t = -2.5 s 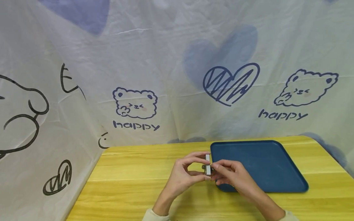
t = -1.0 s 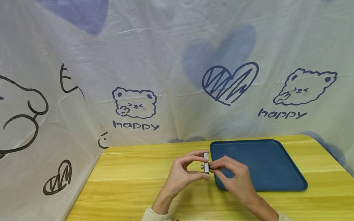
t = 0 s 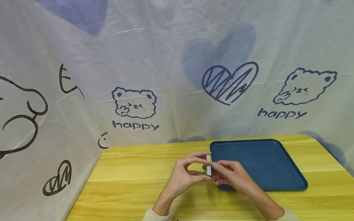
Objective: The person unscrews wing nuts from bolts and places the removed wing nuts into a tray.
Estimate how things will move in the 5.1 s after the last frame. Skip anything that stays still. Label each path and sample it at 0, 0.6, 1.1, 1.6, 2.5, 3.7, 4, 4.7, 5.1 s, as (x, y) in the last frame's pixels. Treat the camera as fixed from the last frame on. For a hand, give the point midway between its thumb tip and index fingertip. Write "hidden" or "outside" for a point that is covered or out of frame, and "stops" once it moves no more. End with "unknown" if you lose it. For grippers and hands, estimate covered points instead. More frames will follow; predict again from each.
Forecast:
silver metal bar with bolts: (209, 167) (209, 167) (205, 165) (204, 164) (207, 166) (202, 163) (202, 163) (207, 166) (207, 166)
dark metal wing nut: (214, 170) (214, 169) (211, 168) (210, 165) (212, 168) (209, 165) (209, 164) (213, 169) (212, 167)
left hand: (208, 166) (208, 167) (205, 163) (203, 162) (206, 165) (202, 161) (202, 162) (207, 166) (206, 165)

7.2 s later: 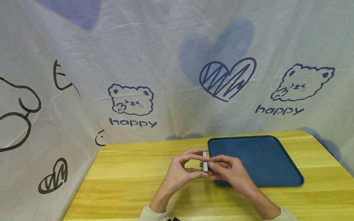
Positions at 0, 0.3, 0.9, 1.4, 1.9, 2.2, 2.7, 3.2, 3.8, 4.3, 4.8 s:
left hand: (205, 163) (204, 163) (201, 160) (200, 159) (201, 161) (203, 162) (205, 164) (202, 160) (200, 158) (201, 160) (204, 163)

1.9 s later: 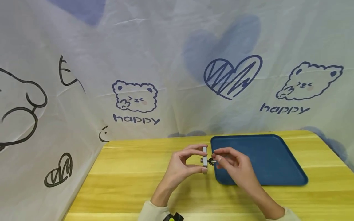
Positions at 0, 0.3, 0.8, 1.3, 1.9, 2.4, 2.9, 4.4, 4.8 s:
right hand: (212, 152) (210, 155) (210, 159) (209, 159) (208, 165) (211, 153) (209, 158) (207, 162) (211, 153)

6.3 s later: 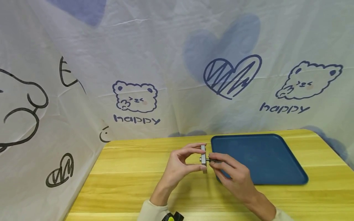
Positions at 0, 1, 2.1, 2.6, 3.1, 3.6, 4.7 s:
right hand: (208, 163) (210, 154) (208, 159) (207, 164) (211, 154) (210, 155) (208, 163)

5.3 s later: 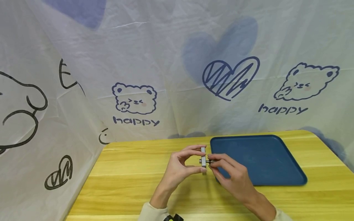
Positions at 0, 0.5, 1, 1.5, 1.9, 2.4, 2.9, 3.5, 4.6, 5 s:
right hand: (207, 165) (210, 155) (209, 155) (209, 158) (209, 159) (207, 164) (207, 166) (209, 156) (208, 163) (207, 164)

